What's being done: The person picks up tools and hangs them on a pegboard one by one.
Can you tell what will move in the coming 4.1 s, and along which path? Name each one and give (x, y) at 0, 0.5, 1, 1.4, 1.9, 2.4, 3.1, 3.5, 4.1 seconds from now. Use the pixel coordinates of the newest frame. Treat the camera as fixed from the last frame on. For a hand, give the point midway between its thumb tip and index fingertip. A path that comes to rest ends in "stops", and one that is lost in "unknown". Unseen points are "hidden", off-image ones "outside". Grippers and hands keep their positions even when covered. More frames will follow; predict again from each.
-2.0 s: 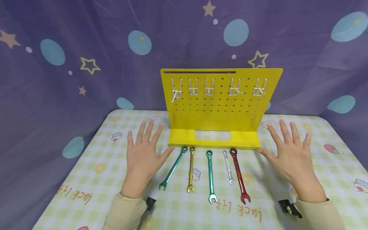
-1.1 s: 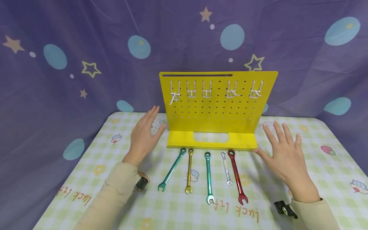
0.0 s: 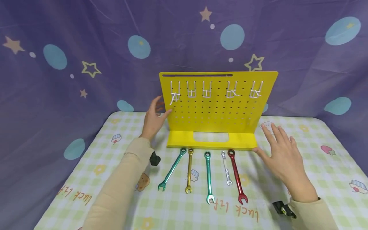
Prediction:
red wrench: (237, 177) (237, 177) (237, 177) (237, 177) (237, 177) (238, 176) (243, 175) (247, 175) (252, 173)

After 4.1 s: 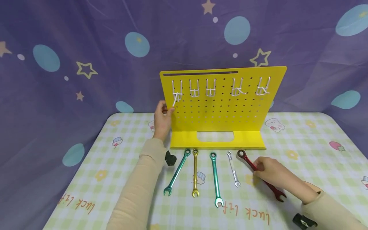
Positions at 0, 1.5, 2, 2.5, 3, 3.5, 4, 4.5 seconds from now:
red wrench: (260, 174) (263, 147) (265, 133) (268, 121) (267, 118) (264, 115) (263, 112) (261, 110)
right hand: (250, 170) (255, 144) (258, 131) (260, 119) (260, 116) (258, 112) (256, 110) (255, 108)

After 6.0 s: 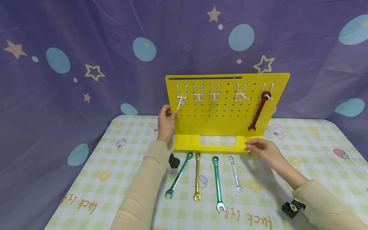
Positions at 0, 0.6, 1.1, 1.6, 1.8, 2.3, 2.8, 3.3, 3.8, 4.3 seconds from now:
small silver wrench: (235, 174) (235, 174) (235, 174) (236, 174) (238, 174) (238, 173) (240, 165) (241, 152) (246, 140) (251, 126)
right hand: (243, 145) (233, 162) (229, 168) (229, 169) (231, 170) (232, 171) (232, 163) (234, 150) (240, 138) (245, 123)

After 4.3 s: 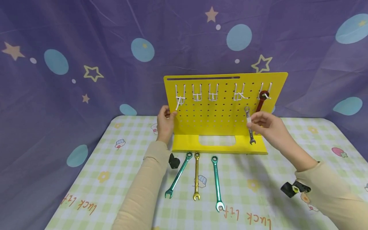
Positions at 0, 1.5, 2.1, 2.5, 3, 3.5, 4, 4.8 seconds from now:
small silver wrench: (250, 125) (244, 113) (242, 111) (240, 109) (237, 107) stops
right hand: (244, 122) (238, 108) (235, 107) (235, 108) (241, 110) (252, 109) (264, 109) (270, 105)

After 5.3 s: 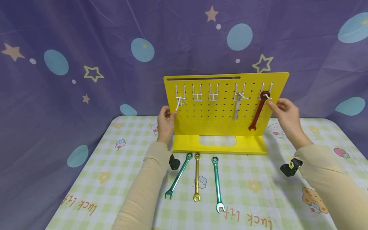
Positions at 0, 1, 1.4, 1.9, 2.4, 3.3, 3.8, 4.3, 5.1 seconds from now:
long green wrench: (217, 183) (217, 183) (217, 183) (217, 183) (217, 183) (217, 183) (216, 183) (213, 182) (211, 177)
left hand: (171, 110) (170, 110) (166, 113) (173, 125) (195, 149) (212, 170) stops

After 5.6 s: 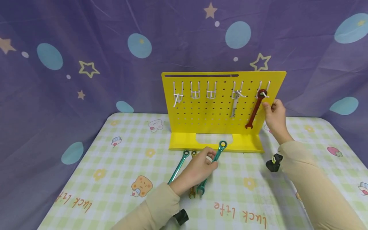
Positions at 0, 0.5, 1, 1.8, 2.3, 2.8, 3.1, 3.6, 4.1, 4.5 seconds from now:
long green wrench: (212, 167) (214, 145) (210, 128) (207, 116) (209, 113) (209, 112) (209, 111) stops
left hand: (215, 158) (214, 139) (210, 122) (206, 110) (207, 108) (207, 106) (207, 106) (203, 114) (200, 130) (193, 146)

